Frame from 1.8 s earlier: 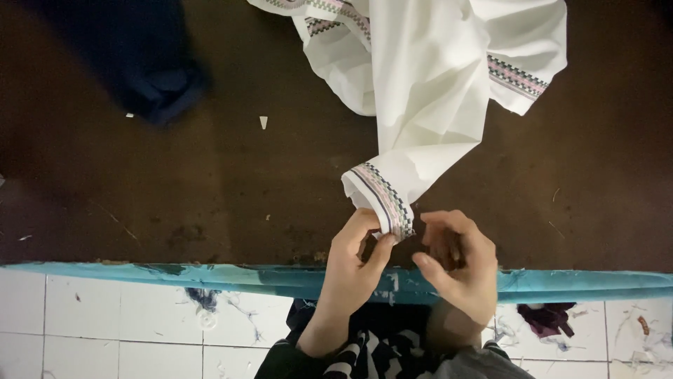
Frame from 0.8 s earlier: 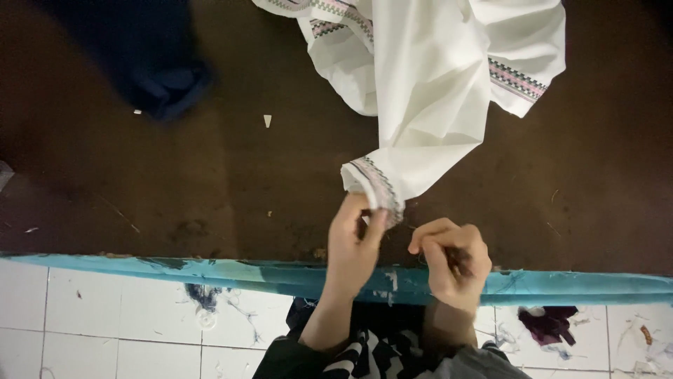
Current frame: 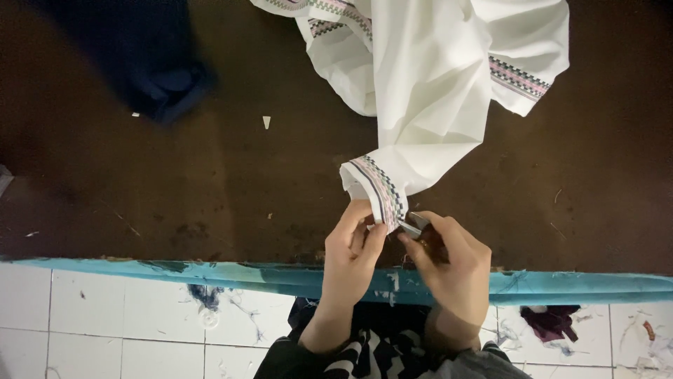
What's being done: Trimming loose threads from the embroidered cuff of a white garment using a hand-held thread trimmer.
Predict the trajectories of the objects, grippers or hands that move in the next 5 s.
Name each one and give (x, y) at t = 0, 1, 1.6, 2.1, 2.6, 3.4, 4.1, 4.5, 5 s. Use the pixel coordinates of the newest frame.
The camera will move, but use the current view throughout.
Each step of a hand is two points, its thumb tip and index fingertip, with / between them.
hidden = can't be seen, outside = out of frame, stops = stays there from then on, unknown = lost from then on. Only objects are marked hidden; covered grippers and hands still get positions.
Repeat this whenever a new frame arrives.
metal thread trimmer: (422, 230) (426, 254) (428, 240) (427, 236) (430, 235) (428, 238) (431, 247) (425, 243) (424, 243)
left hand: (383, 225)/(389, 209) (383, 224)/(388, 225) (388, 226)/(394, 228) (402, 239)/(403, 228) (397, 232)/(399, 229) (398, 235)/(404, 233) (394, 232)/(397, 231) stops
right hand: (404, 234)/(415, 219) (401, 263)/(419, 239) (410, 239)/(421, 230) (411, 242)/(426, 224) (416, 239)/(428, 223) (414, 243)/(432, 225) (415, 258)/(426, 235) (410, 250)/(422, 237) (409, 251)/(422, 233)

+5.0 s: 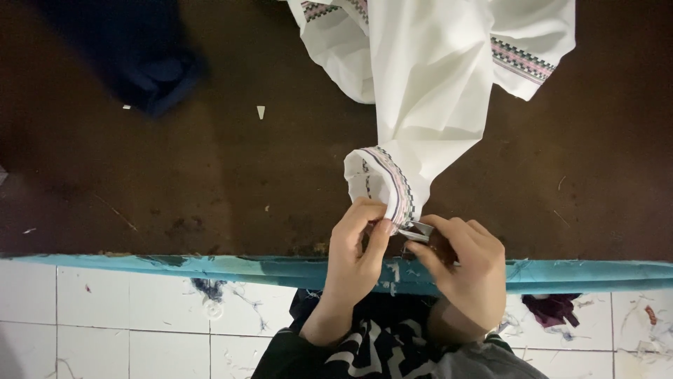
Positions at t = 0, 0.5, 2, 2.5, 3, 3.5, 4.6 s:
metal thread trimmer: (423, 234) (424, 229) (441, 261) (419, 239) (415, 233) (422, 230) (426, 232)
left hand: (389, 222)/(397, 220) (388, 222)/(395, 220) (379, 211)/(387, 227) (376, 222)/(390, 220) (385, 227)/(396, 219) (389, 226)/(392, 194) (387, 226)/(386, 201)
right hand: (407, 243)/(420, 224) (408, 234)/(421, 222) (415, 243)/(411, 246) (404, 253)/(412, 227) (405, 240)/(415, 230) (406, 247)/(419, 216) (413, 240)/(424, 222)

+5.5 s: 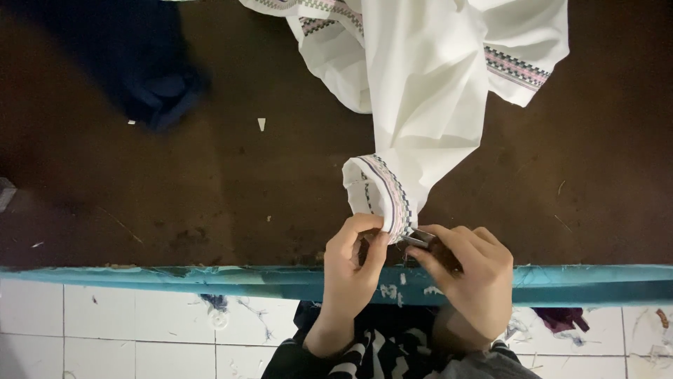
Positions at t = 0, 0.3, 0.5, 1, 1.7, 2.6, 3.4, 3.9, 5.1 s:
metal thread trimmer: (427, 242) (425, 254) (426, 243) (417, 276) (425, 242) (419, 263) (422, 245) (436, 254) (427, 251)
left hand: (386, 236)/(389, 228) (380, 232)/(385, 231) (378, 234)/(384, 228) (383, 232)/(387, 226) (375, 228)/(379, 219) (379, 225)/(380, 218) (386, 230)/(384, 229) (383, 226)/(385, 219) (381, 235)/(376, 225)
right hand: (409, 249)/(425, 231) (406, 266)/(417, 242) (410, 250)/(424, 235) (399, 289)/(413, 265) (422, 247)/(428, 242) (405, 273)/(418, 258) (406, 247)/(423, 243) (396, 255)/(416, 238) (404, 242)/(397, 245)

